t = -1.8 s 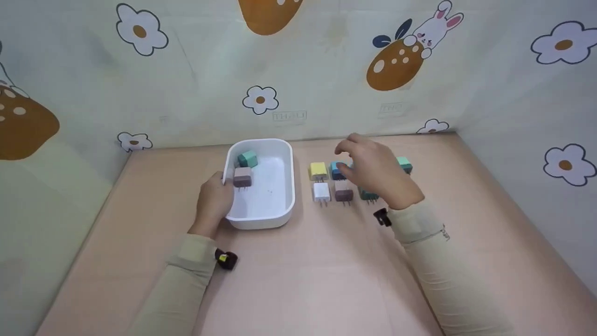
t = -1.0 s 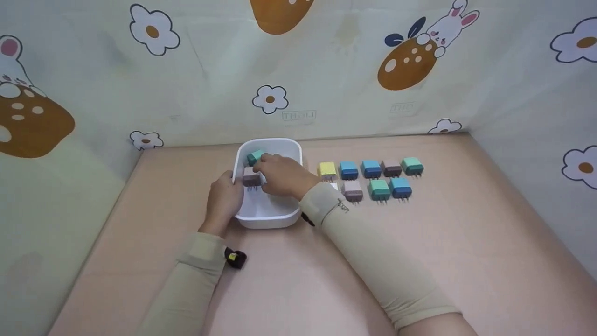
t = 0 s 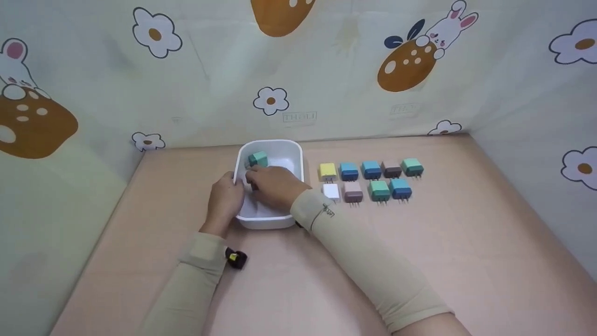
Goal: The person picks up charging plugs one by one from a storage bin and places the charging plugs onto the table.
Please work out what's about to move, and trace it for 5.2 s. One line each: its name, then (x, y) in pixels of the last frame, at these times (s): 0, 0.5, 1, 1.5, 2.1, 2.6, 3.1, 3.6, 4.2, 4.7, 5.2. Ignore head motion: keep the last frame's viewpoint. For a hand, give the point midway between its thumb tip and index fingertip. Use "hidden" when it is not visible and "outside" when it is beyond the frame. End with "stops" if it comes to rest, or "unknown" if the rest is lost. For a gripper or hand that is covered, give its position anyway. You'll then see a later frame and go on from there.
dusty pink charging plug: (251, 181) (262, 179) (275, 176) (330, 163) (400, 155) (425, 159) (432, 171) (426, 182) (422, 187) stops
right hand: (248, 191) (258, 193) (269, 181) (320, 166) (389, 158) (414, 160) (422, 174) (416, 188) (412, 194) stops

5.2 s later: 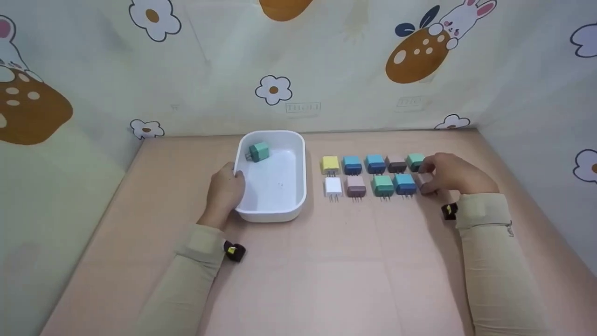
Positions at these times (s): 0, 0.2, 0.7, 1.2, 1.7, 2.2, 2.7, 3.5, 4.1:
right hand: (416, 187) (415, 186) (416, 186) (416, 187) (422, 177) (423, 165) (399, 160) (274, 160) (258, 161)

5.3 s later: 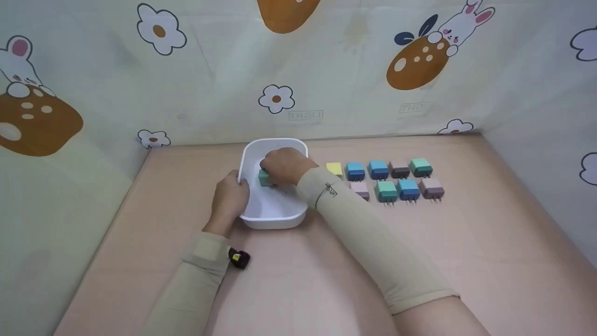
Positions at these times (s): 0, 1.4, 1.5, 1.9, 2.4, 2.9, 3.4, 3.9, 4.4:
mint green charging plug: (266, 177) (274, 177) (275, 176) (284, 169) (320, 176) (343, 207) (337, 212) stops
right hand: (265, 179) (270, 184) (271, 182) (280, 174) (313, 182) (337, 215) (330, 220) stops

